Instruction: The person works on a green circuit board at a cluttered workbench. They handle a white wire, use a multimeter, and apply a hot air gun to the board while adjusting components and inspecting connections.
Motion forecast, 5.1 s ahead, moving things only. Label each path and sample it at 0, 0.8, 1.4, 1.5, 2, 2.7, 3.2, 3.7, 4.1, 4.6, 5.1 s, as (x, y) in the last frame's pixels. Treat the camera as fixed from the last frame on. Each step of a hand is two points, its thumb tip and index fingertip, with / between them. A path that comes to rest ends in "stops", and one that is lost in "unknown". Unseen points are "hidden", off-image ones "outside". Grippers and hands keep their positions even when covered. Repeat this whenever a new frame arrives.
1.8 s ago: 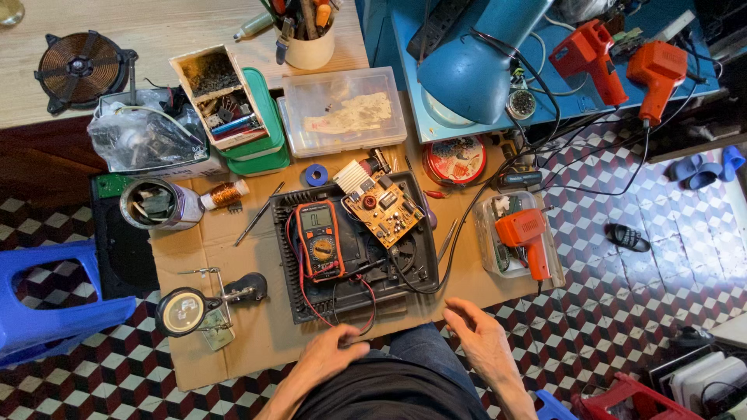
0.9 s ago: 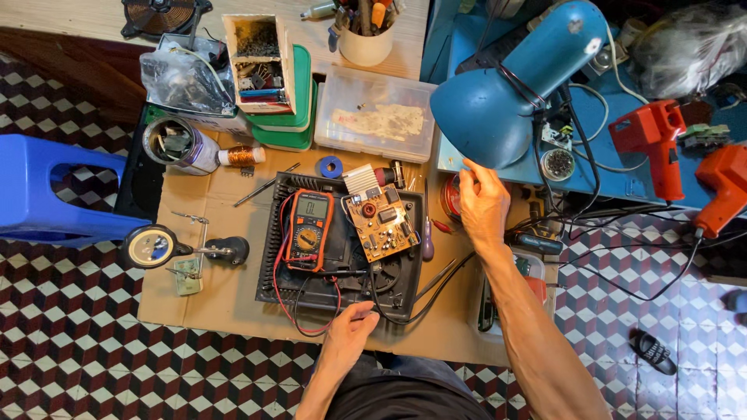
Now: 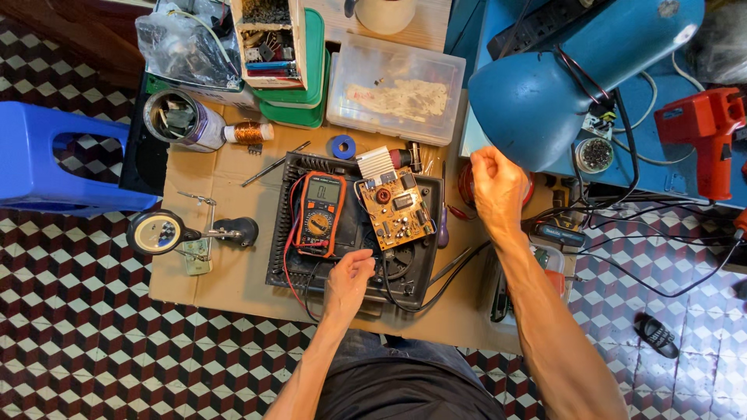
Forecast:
green and orange circuit board with heatsink: (393, 207) (393, 207) (397, 200) (395, 197) (395, 191) (404, 186) (435, 206) (407, 239) (412, 235) (408, 235) (427, 244)
left hand: (371, 260)/(370, 252) (375, 241)/(374, 233) (376, 221)/(372, 217) (373, 219)/(372, 217) (371, 203)/(378, 207) (372, 189)/(395, 175) (413, 201)/(425, 189) (404, 223)/(400, 210) (405, 218)/(400, 201) (408, 220)/(404, 198) (423, 258)/(421, 232)
right hand: (475, 156)/(475, 159) (482, 133)/(484, 124) (515, 162)/(516, 153) (497, 199)/(494, 201) (438, 209)/(425, 211) (440, 201)/(430, 202) (499, 223)/(468, 214) (435, 251)/(429, 245) (433, 250)/(433, 241) (438, 267)/(449, 258) (527, 316)/(560, 305)

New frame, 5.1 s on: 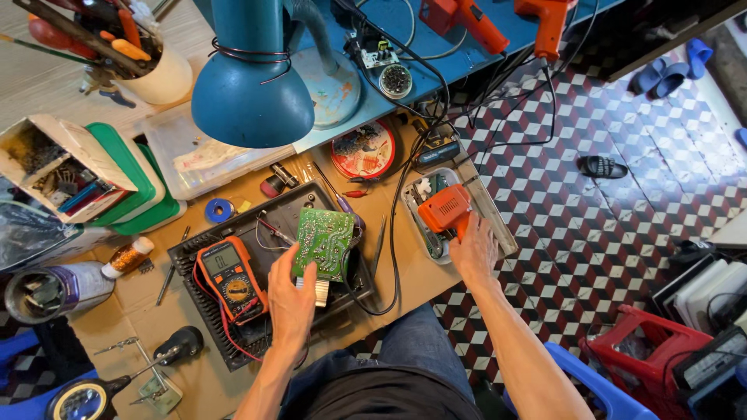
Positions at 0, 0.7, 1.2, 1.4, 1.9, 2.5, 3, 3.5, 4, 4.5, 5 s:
green and orange circuit board with heatsink: (322, 246) (306, 251) stops
orange soldering gun: (448, 210) (494, 219) (477, 234) (476, 237) (474, 240) (456, 248) (480, 251) stops
clear plastic tool tub: (439, 213) (439, 213) (439, 213) (439, 213) (439, 213) (419, 210) (416, 219) stops
left hand: (313, 266)/(297, 245) (406, 251)/(400, 243) (383, 235)/(381, 231) (378, 230)/(375, 223) (378, 213)/(376, 213) (367, 199)/(373, 203) (322, 182)/(337, 183) (275, 173)/(294, 180) (272, 164)/(292, 168) (257, 165)/(276, 167) (246, 165)/(266, 174)
right hand: (456, 240)/(474, 212) (509, 240)/(518, 210) (500, 245)/(492, 215) (497, 248)/(491, 218) (497, 244)/(486, 217) (478, 249)/(469, 219) (346, 173)/(333, 179) (298, 171)/(293, 171) (294, 160)/(292, 162) (277, 162)/(278, 161) (262, 162)/(263, 154)

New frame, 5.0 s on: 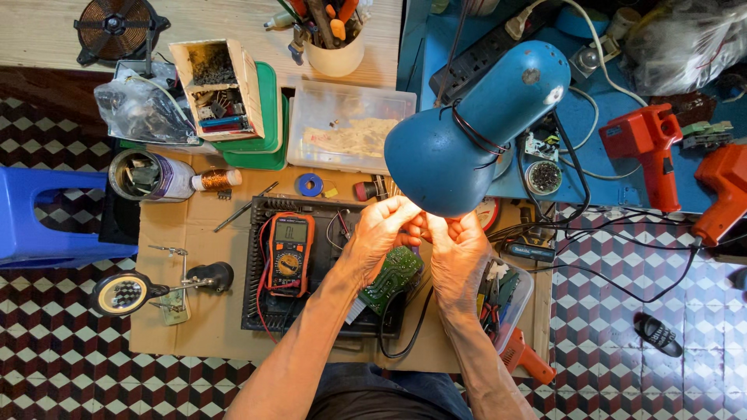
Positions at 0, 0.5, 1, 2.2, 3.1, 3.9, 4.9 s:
left hand: (415, 203)/(423, 216) (413, 199)/(420, 216) (412, 199)/(416, 213) (413, 197)/(417, 209) (411, 200)/(416, 210) (319, 126)/(322, 126) (329, 165)/(331, 162)
right hand: (433, 210)/(435, 202) (430, 208)/(432, 199) (429, 207)/(433, 201) (429, 209)/(431, 207) (429, 208)/(431, 203) (419, 263)/(420, 254) (420, 292)/(420, 282)

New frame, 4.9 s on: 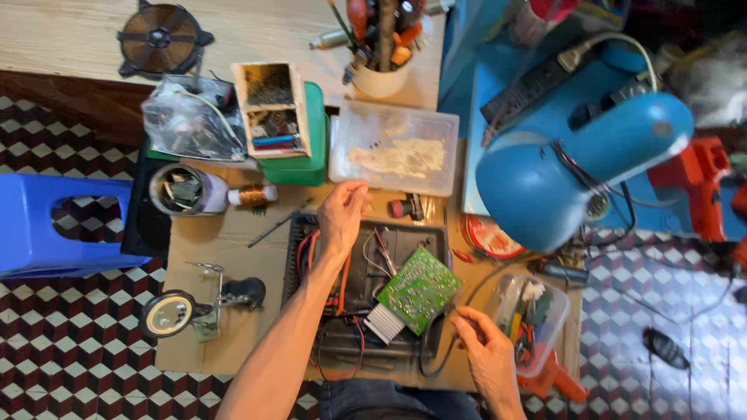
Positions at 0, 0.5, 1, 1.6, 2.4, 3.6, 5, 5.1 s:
clear plastic tool tub: (528, 324) (528, 324) (545, 327) (551, 329) stops
green utility knife: hidden (504, 311) (504, 311) (500, 318) (497, 308) (514, 325) stops
yellow-handled wire stripper: hidden (524, 323) (524, 323) (524, 323) (534, 312) (592, 339) (527, 311) (527, 311)
red and black pliers: hidden (531, 334) (531, 334) (536, 320) (550, 330) (613, 359) hidden hidden
left hand: (364, 188)/(365, 184) (480, 360)/(478, 350) (507, 350)/(497, 333) (492, 340)/(485, 334) (486, 339)/(481, 328) (495, 335)/(489, 322) (548, 396)/(539, 397) (543, 385)/(535, 380)
right hand: (459, 319)/(456, 308) (536, 391)/(532, 381) (536, 346)/(538, 336) (513, 332)/(538, 322) (538, 335)/(546, 331) (596, 364)/(604, 361) (565, 366)/(545, 356) (564, 372)/(547, 363)

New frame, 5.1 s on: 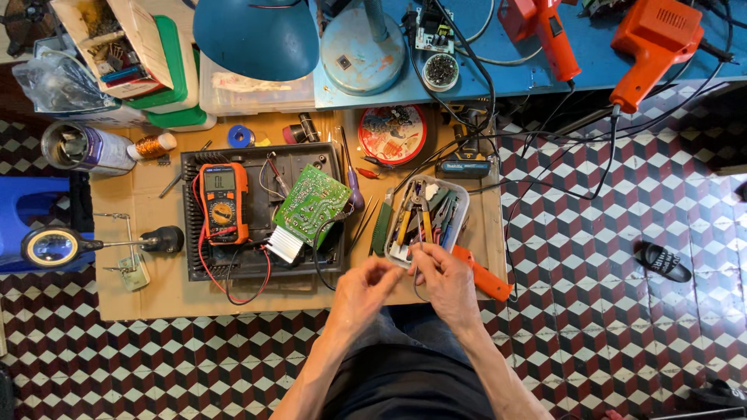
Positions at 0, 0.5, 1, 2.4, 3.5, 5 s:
white wire: (417, 278) (405, 287) (401, 295) (393, 319) (345, 311) (290, 257)
left hand: (399, 271)/(400, 271) (393, 241)/(397, 230) (393, 240)/(393, 220) (367, 259)/(374, 274) (333, 260)/(342, 258) (301, 206)/(319, 227)
right hand: (415, 252)/(407, 251) (403, 270)/(389, 268) (398, 272)/(381, 278) (385, 302)/(377, 311) (351, 284)/(345, 297) (301, 293)/(306, 298)

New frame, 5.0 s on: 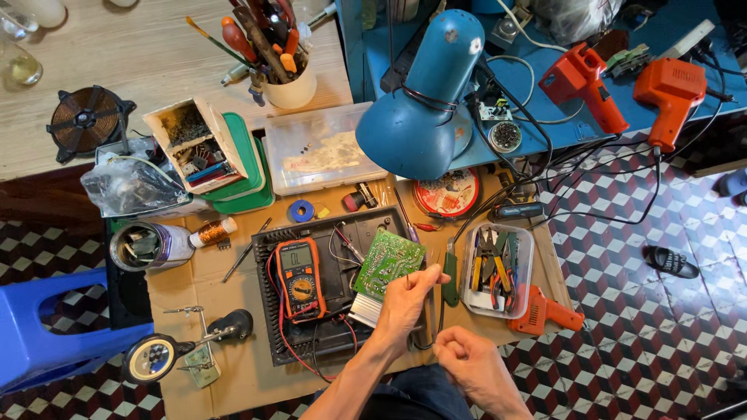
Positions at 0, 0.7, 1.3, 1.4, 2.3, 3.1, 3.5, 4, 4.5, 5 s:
white wire: (428, 315) (407, 284) (407, 234) (408, 232) (409, 236) (406, 231) (407, 232) (407, 235) (406, 238) (407, 256)
flat metal file: hidden (413, 236) (445, 228) (451, 227) (429, 212) hidden hidden hidden (437, 211) (495, 255)
left hand: (433, 267)/(444, 283) (398, 219)/(402, 215) (398, 198)/(403, 205) (394, 195)/(402, 204) (392, 191)/(396, 185) (397, 190)/(397, 189) (395, 193)/(391, 183) (393, 191)/(395, 186) (392, 191)/(395, 186) (400, 208)/(400, 203)
right hand: (435, 346)/(435, 350) (410, 274)/(399, 268) (444, 253)/(439, 251) (451, 250)/(449, 247) (430, 206)/(424, 206) (422, 209)/(415, 207) (415, 203)/(412, 200) (415, 201)/(412, 200) (449, 227)/(444, 206) (502, 279)/(504, 264)

